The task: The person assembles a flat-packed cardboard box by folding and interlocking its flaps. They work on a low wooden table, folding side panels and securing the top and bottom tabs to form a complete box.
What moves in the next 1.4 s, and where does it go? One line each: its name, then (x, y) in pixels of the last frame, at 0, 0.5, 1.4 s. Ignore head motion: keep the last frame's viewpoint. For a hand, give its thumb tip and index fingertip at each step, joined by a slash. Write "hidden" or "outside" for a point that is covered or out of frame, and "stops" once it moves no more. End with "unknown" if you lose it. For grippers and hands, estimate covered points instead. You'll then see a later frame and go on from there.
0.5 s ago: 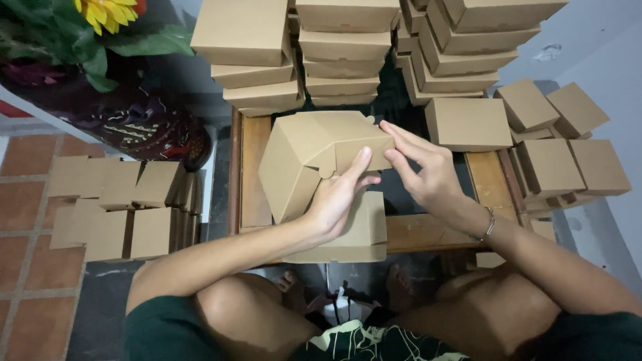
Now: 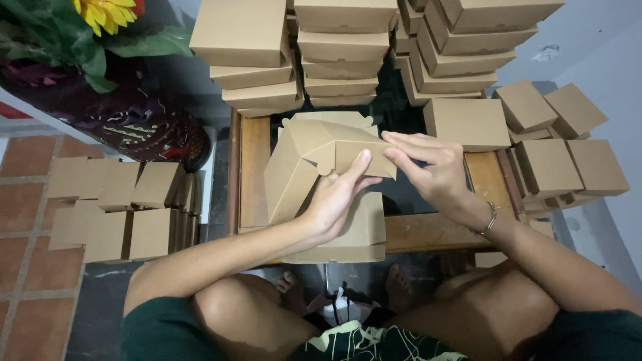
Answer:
left hand: (372, 147)/(380, 154) (360, 143)/(370, 142) (364, 144)/(372, 140)
right hand: (386, 150)/(383, 135) (384, 156)/(378, 135) (378, 161)/(382, 144)

